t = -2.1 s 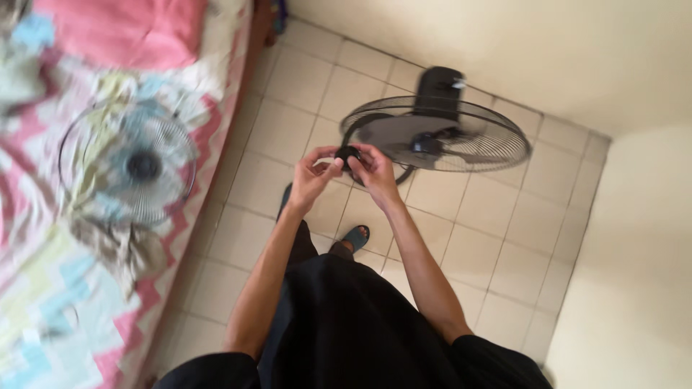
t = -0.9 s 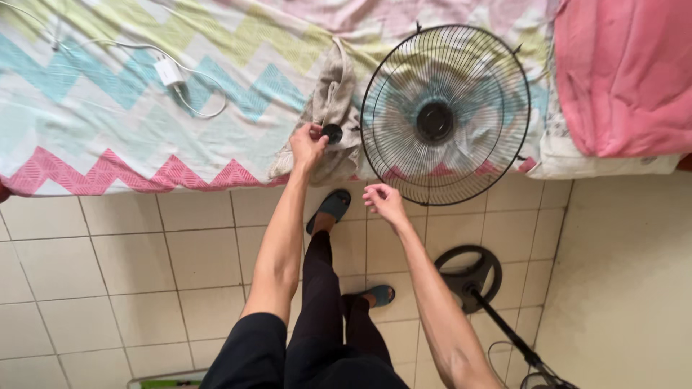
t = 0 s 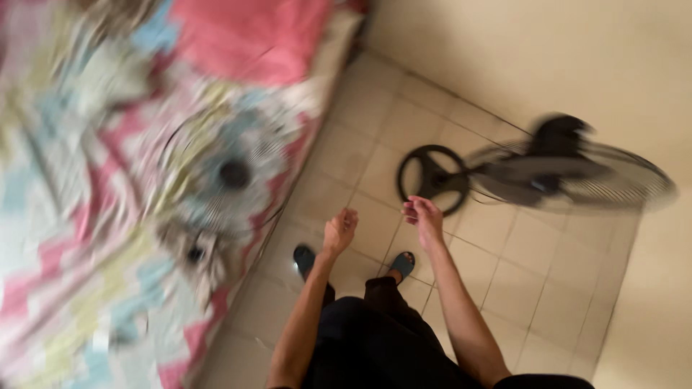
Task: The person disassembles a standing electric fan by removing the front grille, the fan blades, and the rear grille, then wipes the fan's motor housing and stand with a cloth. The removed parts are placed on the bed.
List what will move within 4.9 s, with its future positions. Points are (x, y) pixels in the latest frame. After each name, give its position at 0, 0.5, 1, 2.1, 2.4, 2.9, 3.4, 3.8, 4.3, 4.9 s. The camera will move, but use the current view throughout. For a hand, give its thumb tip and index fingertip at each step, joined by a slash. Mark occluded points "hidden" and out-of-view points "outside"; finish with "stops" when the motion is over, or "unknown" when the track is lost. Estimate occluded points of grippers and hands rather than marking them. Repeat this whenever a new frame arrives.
grey three-blade fan propeller: (544, 182) (544, 182) (552, 177) (500, 187) (503, 202) (546, 217) (513, 237) (384, 189) (241, 173) (194, 188)
left hand: (355, 217)/(353, 212) (545, 184)/(548, 172) (614, 171)/(633, 161) (517, 176)/(518, 174) (524, 177)/(521, 173) (533, 173)/(522, 172) (469, 207)/(461, 183) (336, 209)/(367, 197) (213, 244)/(204, 233) (187, 235)/(178, 232)
right hand: (416, 200)/(410, 199) (549, 204)/(548, 199) (535, 174)/(536, 181) (524, 182)/(532, 187) (522, 195)/(528, 200) (586, 232)/(572, 208) (588, 251)/(541, 219) (397, 199)/(399, 181) (237, 191)/(240, 151) (311, 213)/(318, 212)

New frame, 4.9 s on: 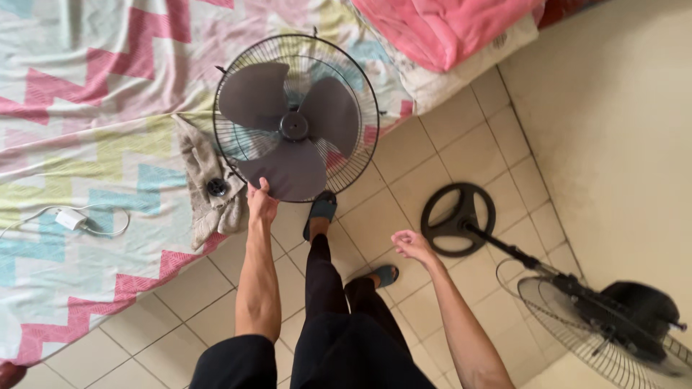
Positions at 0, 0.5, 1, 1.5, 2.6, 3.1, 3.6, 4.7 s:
grey three-blade fan propeller: (293, 126) (326, 135) stops
black plastic ring nut: (677, 382) (677, 382) (677, 382) (677, 382) (668, 382) (659, 377) (667, 382) (660, 380)
left hand: (264, 178)/(257, 167) (293, 178)/(269, 183) (533, 255)/(531, 248) outside outside outside outside outside
right hand: (391, 238)/(393, 238) (440, 268)/(438, 261) (562, 353)/(560, 345) (614, 370)/(609, 364) (624, 342)/(614, 343) (613, 338)/(618, 353) (638, 362)/(624, 352) (641, 369)/(619, 348)

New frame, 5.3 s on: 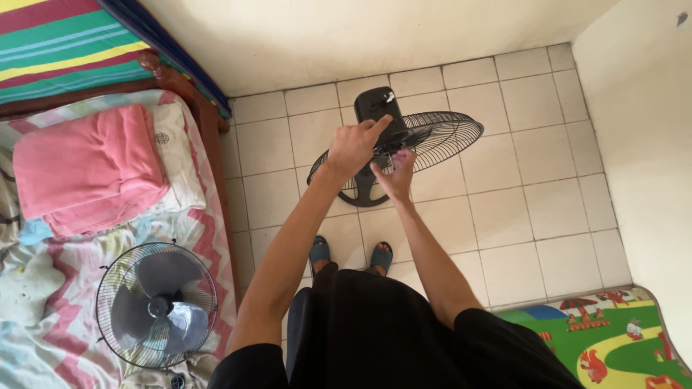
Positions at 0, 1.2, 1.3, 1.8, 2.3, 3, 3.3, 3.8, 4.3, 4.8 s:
right hand: (379, 159)/(400, 149) (403, 144)/(383, 153) (400, 141)/(383, 149) (399, 143)/(390, 144) (399, 146)/(389, 147) (401, 140)/(384, 145) (404, 148)/(393, 153) (403, 143)/(387, 148) (398, 143)/(391, 144) (396, 142)/(392, 144)

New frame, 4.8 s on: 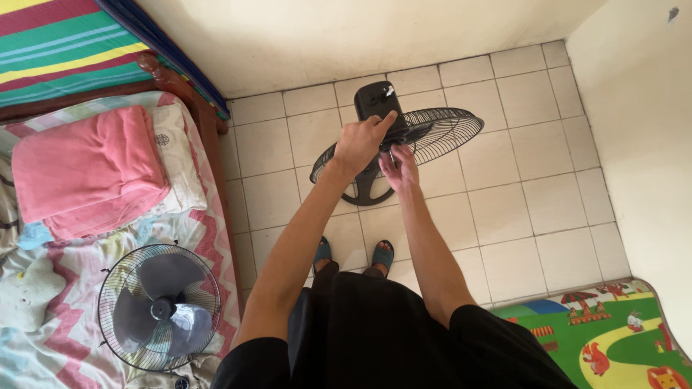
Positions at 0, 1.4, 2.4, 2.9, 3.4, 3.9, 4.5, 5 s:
black plastic ring nut: (390, 148) (401, 180) (351, 166) (284, 201) (203, 338) outside (203, 388) (203, 388)
left hand: (375, 138)/(392, 111) (374, 135)/(392, 109) (360, 144)/(346, 117) (234, 245)/(254, 225) (191, 375)/(185, 369) outside outside/(226, 388) (307, 241)/(301, 233)
right hand: (399, 140)/(394, 142) (412, 160)/(403, 167) (368, 181)/(339, 151) (275, 237)/(260, 195) (188, 355)/(177, 346) (220, 374)/(223, 371) (255, 309)/(261, 307) (395, 208)/(393, 200)

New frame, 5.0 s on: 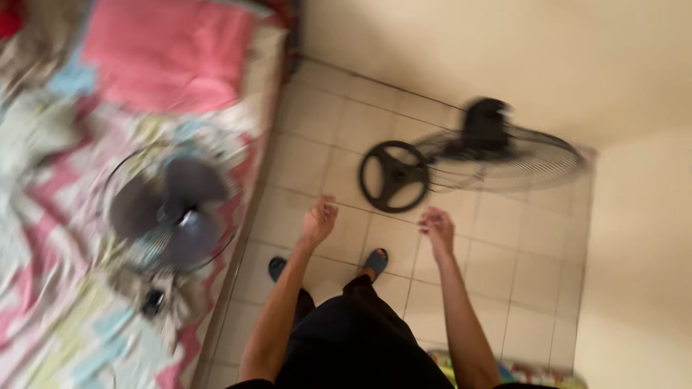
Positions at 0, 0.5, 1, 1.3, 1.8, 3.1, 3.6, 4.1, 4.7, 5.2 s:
black wire rear grille with open hub: (492, 158) (492, 158) (490, 142) (477, 158) (338, 160) (153, 211) (155, 208) (177, 177) stops
beige cloth: (160, 301) (160, 301) (160, 301) (160, 301) (160, 301) (160, 301) (160, 301) (160, 301) (160, 301) (128, 282)
left hand: (336, 207)/(333, 197) (410, 128)/(410, 106) (410, 121)/(413, 114) (404, 120)/(401, 121) (217, 144)/(215, 146) (127, 285)/(112, 284) (123, 271)/(109, 280) (145, 300)/(123, 308) (134, 290)/(113, 300) (128, 297)/(120, 302)
right hand: (428, 214)/(428, 207) (536, 158)/(567, 143) (554, 156)/(551, 148) (562, 153)/(554, 153) (436, 119)/(420, 102) (172, 143)/(160, 144) (173, 148)/(164, 146) (152, 207)/(148, 204) (152, 272)/(149, 272) (144, 296)/(126, 293)

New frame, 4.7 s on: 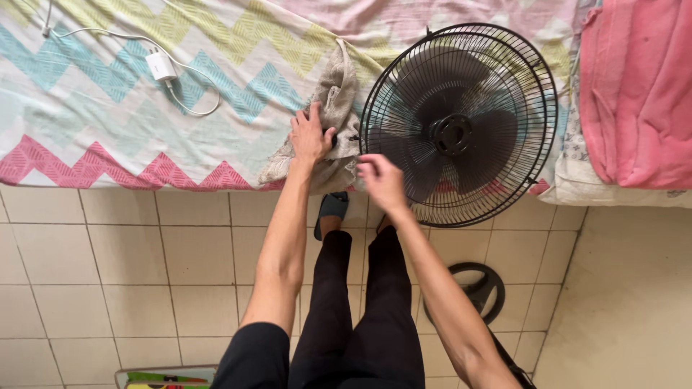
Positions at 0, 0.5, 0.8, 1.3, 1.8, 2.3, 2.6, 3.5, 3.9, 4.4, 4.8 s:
black round blade cap: (332, 139) (334, 141) (348, 152) (364, 131) stops
black plastic ring nut: hidden hidden hidden (373, 124) (438, 145) stops
beige cloth: (328, 124) (338, 112) (325, 132) (296, 199) (490, 330) outside outside outside outside outside outside
left hand: (331, 129)/(316, 105) (321, 121)/(312, 110) (324, 134)/(315, 126) (315, 229)/(304, 218) (470, 340)/(490, 325) outside outside outside outside outside outside
right hand: (362, 164)/(361, 157) (327, 151)/(329, 129) (336, 153)/(343, 138) (354, 145)/(365, 120) outside/(516, 370) outside outside outside outside outside outside

